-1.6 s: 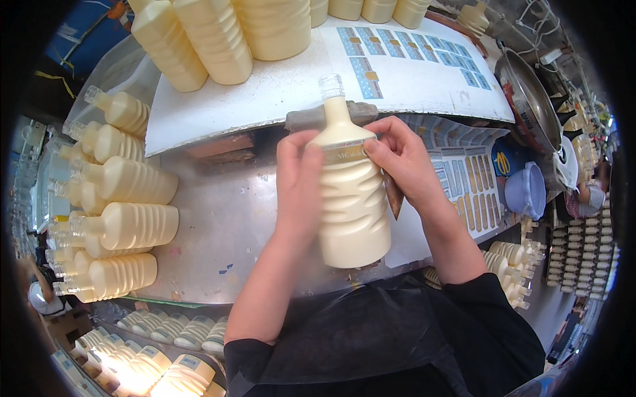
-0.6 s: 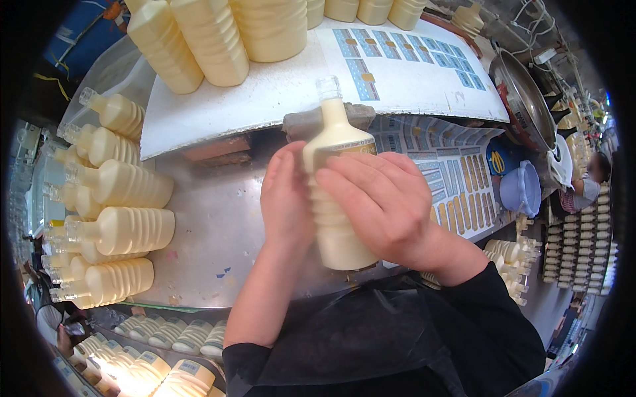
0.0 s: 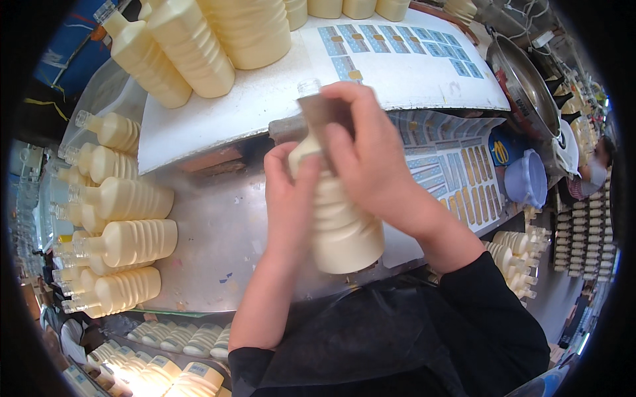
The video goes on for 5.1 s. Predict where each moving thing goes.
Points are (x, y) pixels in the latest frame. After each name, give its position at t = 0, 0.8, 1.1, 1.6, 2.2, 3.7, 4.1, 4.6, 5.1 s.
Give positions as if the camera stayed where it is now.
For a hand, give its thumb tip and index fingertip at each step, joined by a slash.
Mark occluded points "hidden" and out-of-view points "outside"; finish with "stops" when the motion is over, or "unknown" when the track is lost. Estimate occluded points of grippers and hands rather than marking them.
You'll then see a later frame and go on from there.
brown flat scraper: (324, 119) (315, 116) (308, 117) (329, 115) (364, 110) (344, 111) (363, 109) (361, 112) (372, 117)
left hand: (312, 156)/(297, 146) (281, 162)/(304, 143) (281, 161)/(304, 143) (282, 159)/(307, 143) (303, 159)/(299, 146) (302, 154)/(302, 149) (338, 190)/(295, 145) (356, 207)/(278, 155) (348, 216)/(280, 168)
right hand: (340, 129)/(332, 94) (328, 128)/(320, 92) (330, 126)/(314, 95) (339, 121)/(325, 90) (373, 116)/(367, 87) (355, 118)/(349, 89) (372, 118)/(373, 90) (368, 118)/(367, 93) (375, 126)/(381, 97)

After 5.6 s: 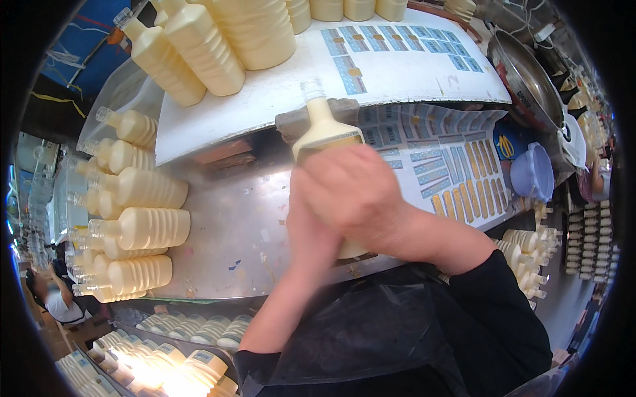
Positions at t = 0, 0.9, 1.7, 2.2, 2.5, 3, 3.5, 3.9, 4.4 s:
cream ribbed bottle with gold band: (331, 164) (337, 184) (337, 178) stops
brown flat scraper: (372, 117) (376, 130) hidden hidden hidden hidden (400, 251) (400, 251) (407, 251)
blue label with gold square: (350, 75) (350, 75) (358, 76) (347, 221) stops
left hand: (350, 196)/(301, 158) (341, 205)/(292, 158) (348, 220)/(294, 183) (352, 249)/(300, 201) (334, 225)/(298, 195) (324, 225)/(301, 195) (331, 222)/(302, 196) (330, 224)/(300, 196) (314, 230)/(296, 199)
right hand: (321, 200)/(308, 181) (387, 125)/(382, 111) (378, 112)/(371, 98) (390, 233)/(377, 232) (393, 236)/(379, 236) (395, 224)/(384, 221) (366, 216)/(363, 198) (365, 217)/(362, 196) (374, 214)/(363, 192)

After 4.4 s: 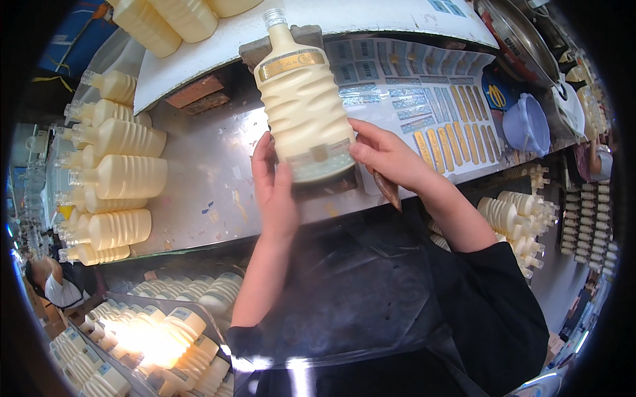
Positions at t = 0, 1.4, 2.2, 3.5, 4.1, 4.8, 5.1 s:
brown flat scraper: (388, 188) (379, 192) (377, 193) (387, 190) (385, 210) (382, 190) (380, 194)
blue label with gold square: (319, 158) (319, 157) (319, 159) (319, 159) (304, 162) (322, 156) (322, 157)
left hand: (282, 159)/(266, 132) (290, 158)/(271, 133) (292, 157)/(271, 133) (306, 174)/(267, 137) (308, 179)/(270, 139) (293, 165)/(274, 140) (292, 159)/(274, 140)
right hand: (348, 145)/(339, 126) (344, 144)/(336, 124) (344, 147)/(336, 125) (356, 143)/(335, 133) (356, 156)/(334, 137) (346, 145)/(338, 129) (343, 149)/(335, 129)

